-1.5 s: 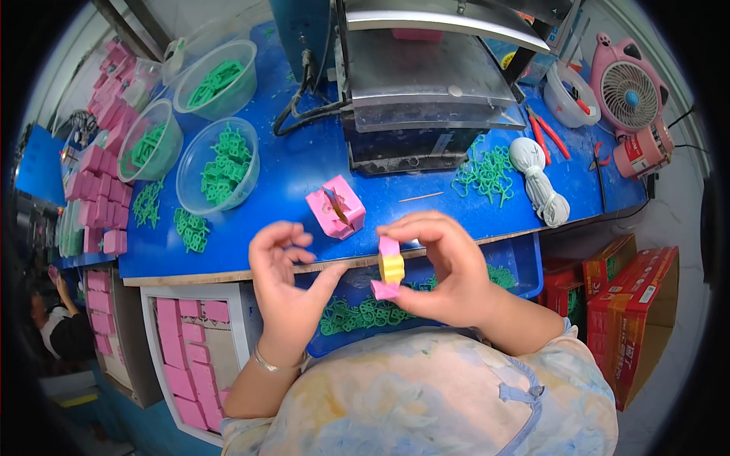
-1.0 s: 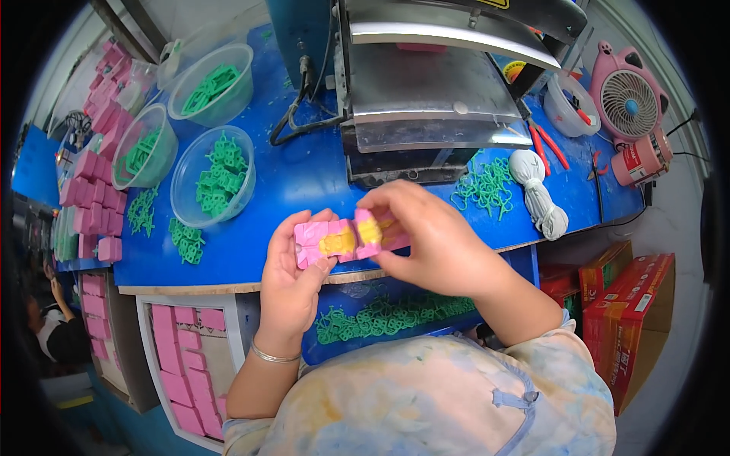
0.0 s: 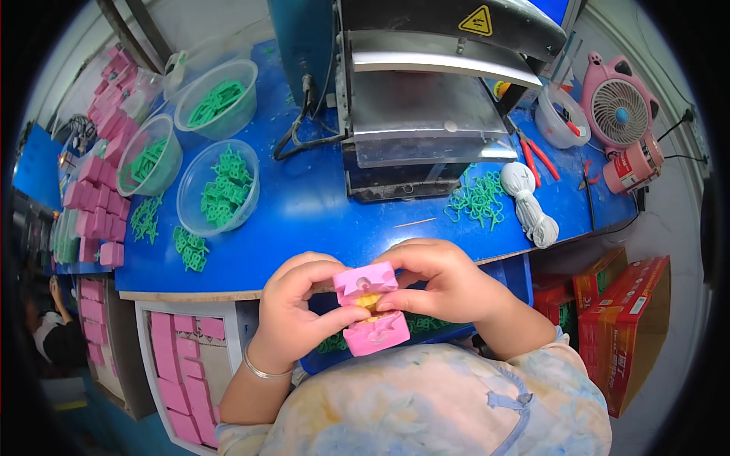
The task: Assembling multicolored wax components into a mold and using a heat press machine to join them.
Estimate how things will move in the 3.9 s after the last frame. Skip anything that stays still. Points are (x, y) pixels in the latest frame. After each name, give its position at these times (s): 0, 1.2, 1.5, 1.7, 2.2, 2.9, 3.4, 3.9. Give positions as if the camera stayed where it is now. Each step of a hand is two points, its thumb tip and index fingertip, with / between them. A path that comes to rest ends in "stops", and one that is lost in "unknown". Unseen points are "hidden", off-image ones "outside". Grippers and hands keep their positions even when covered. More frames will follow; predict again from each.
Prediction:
pink silicone mold: (371, 308) (369, 306) (367, 311) (353, 291) (308, 256) hidden hidden (386, 288)
pink silicone mold: (416, 67) (416, 67) (416, 67) (416, 67) (416, 67) (360, 259) (297, 210) (282, 240)
clear plastic plate: (428, 123) (428, 123) (428, 123) (428, 123) (427, 114) (379, 322) (389, 310) (395, 302)
left hand: (363, 314)/(349, 273) (364, 337)/(366, 282) (384, 344)/(374, 285) (379, 324)/(348, 247) (322, 286)/(292, 225) (378, 291)/(342, 211) (321, 233)/(271, 179) (405, 312)/(359, 245)
right hand: (383, 309)/(367, 274) (378, 333)/(378, 288) (375, 330)/(367, 289) (381, 275)/(355, 241) (467, 114)/(428, 148) (429, 354)/(385, 325) (446, 348)/(403, 327) (426, 355)/(393, 329)

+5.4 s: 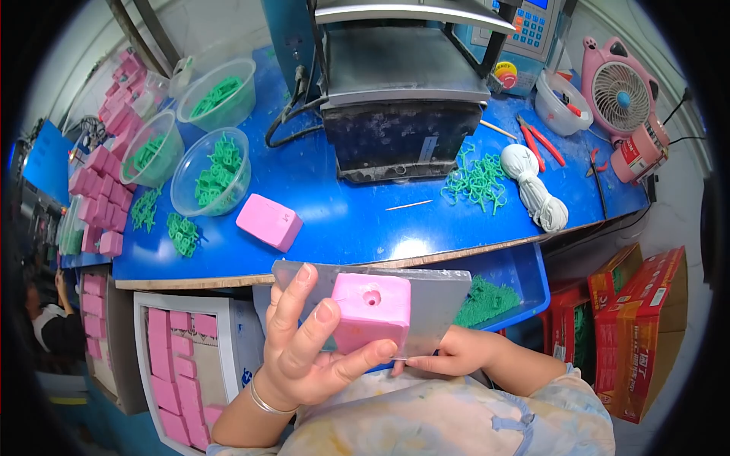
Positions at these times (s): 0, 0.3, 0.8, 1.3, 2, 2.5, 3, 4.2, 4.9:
pink silicone mold: (371, 312) (382, 227) (420, 51) (395, 33) hidden hidden hidden hidden hidden
pink silicone mold: (269, 221) (269, 221) (290, 234) (289, 238) (271, 244) (148, 334) (199, 368) (207, 352) (207, 352)
clear plastic plate: (382, 306) (392, 288) (432, 131) (402, 75) (413, 96) (389, 95) stops
left hand: (373, 342)/(393, 341) (297, 282)/(258, 226) (320, 244)/(295, 224) (315, 248)/(293, 227) (297, 263)/(267, 203) (181, 340)/(117, 324) (218, 375)/(188, 368) (349, 291)/(323, 232) (333, 279)/(303, 231)
right hand: (412, 364)/(387, 355) (466, 364)/(410, 331) (565, 172)/(474, 140) (507, 100)/(470, 127) (437, 82)/(433, 144) (427, 64)/(426, 111) (505, 103)/(508, 142) (339, 307)/(332, 228) (374, 281)/(355, 251)

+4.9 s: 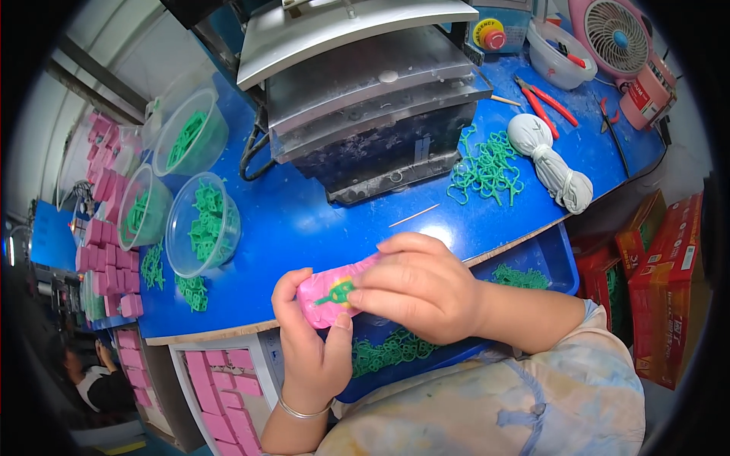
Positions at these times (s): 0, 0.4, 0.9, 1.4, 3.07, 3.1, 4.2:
pink silicone mold: (333, 294) (341, 303) (283, 280) (280, 252) stops
yellow and pink core half: (348, 290) (366, 297) (474, 228) (411, 294) (407, 346) (408, 346) (413, 235)
yellow and pink core half: hidden hidden (425, 242) (378, 317) (378, 374) (379, 374) (322, 355)
green openwork wax piece: (339, 293) (356, 299) (447, 232) (393, 306) (392, 362) (392, 362) (316, 357)
left hand: (346, 314)/(303, 271) (346, 317)/(310, 271) (302, 287)/(250, 266) (394, 327)/(358, 309) (416, 362)/(393, 336) (417, 363)/(394, 336) (287, 354)/(318, 339)
right hand: (389, 308)/(359, 293) (369, 322)/(358, 268) (493, 212)/(406, 235) (415, 279)/(366, 317) (400, 353)/(402, 336) (402, 354)/(403, 338) (420, 242)/(430, 221)

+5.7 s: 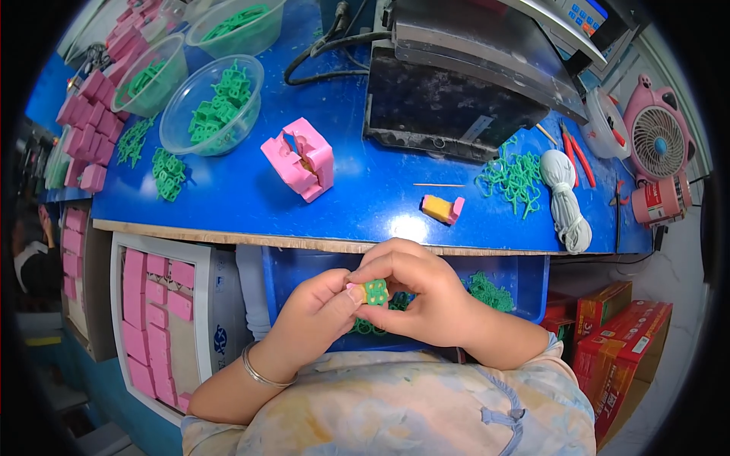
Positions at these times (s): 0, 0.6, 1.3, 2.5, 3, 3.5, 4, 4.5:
yellow and pink core half: (441, 209) (441, 209) (441, 209) (441, 209) (441, 209) (441, 209) (430, 220) (409, 227)
yellow and pink core half: (357, 293) (364, 309) (264, 324) (328, 309) (240, 252) (165, 189) (179, 212) (178, 200)
green openwork wax piece: (375, 293) (379, 304) (397, 301) (337, 285) (372, 320) (169, 125) (154, 149) (198, 142)
left hand: (358, 286)/(370, 298) (357, 303)/(374, 316) (245, 308)/(271, 341) (357, 301)/(361, 284) (361, 315)/(364, 297) (176, 141)/(181, 143) (184, 163)/(186, 149) (211, 178)/(201, 167)
right hand: (365, 312)/(357, 277) (374, 326)/(358, 299) (406, 324)/(375, 292) (371, 307)/(373, 309) (381, 302)/(399, 320) (417, 262)/(424, 240) (433, 236)/(438, 209) (410, 243)/(413, 216)

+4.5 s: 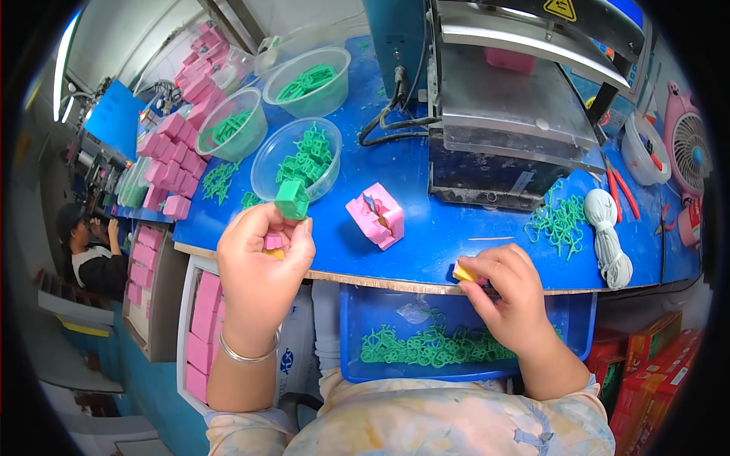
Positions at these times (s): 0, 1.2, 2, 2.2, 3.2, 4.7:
pink silicone mold: (376, 215) (376, 215) (376, 215) (376, 215) (376, 215) (400, 260)
yellow and pink core half: (465, 272) (472, 287) (377, 344) (379, 349) (379, 363) (441, 249)
yellow and pink core half: (275, 244) (298, 337) (362, 334) (368, 340) (380, 352) (440, 236)
left hand: (303, 228)/(295, 220) (305, 335)/(303, 326) (368, 350)/(364, 306) (371, 350)/(370, 314) (372, 360)/(383, 313) (391, 267)/(389, 220)
right hand: (466, 286)/(468, 263) (472, 294)/(470, 273) (381, 366)/(379, 344) (380, 375)/(375, 348) (386, 376)/(370, 339) (441, 271)/(446, 215)

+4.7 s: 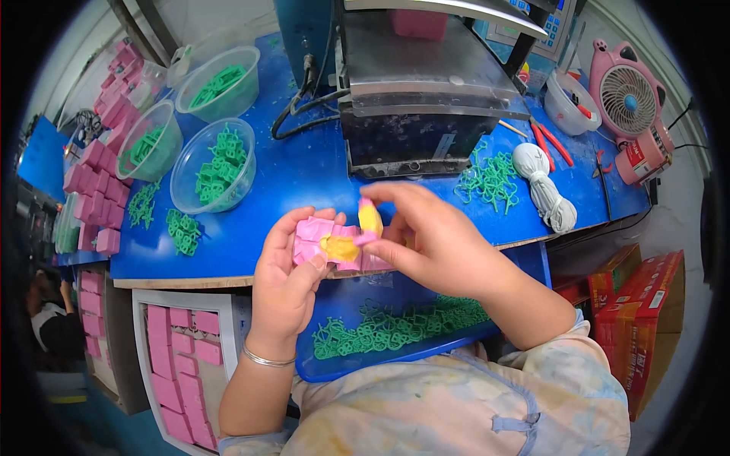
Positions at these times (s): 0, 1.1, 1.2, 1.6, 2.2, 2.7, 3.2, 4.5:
pink silicone mold: (331, 245) (340, 233) (344, 236) (359, 240) (373, 246) (395, 301) (376, 323) (359, 301)
yellow and pink core half: (371, 226) (351, 242) (354, 244) (364, 246) (369, 250) (386, 308) (371, 320) hidden
yellow and pink core half: (367, 212) (348, 236) (351, 237) (361, 240) (367, 244) (381, 304) (366, 314) hidden
left hand: (323, 255)/(312, 207) (357, 255)/(322, 205) (364, 259)/(334, 212) (366, 268)/(346, 218) (353, 260)/(350, 224) (372, 319)/(368, 282) (368, 328)/(355, 263) (369, 333)/(351, 273)
right hand: (375, 248)/(370, 190) (366, 275)/(370, 208) (367, 279)/(370, 212) (368, 270)/(373, 208) (384, 254)/(376, 216) (394, 306)/(395, 281) (393, 323)/(392, 293) (369, 326)/(369, 275)

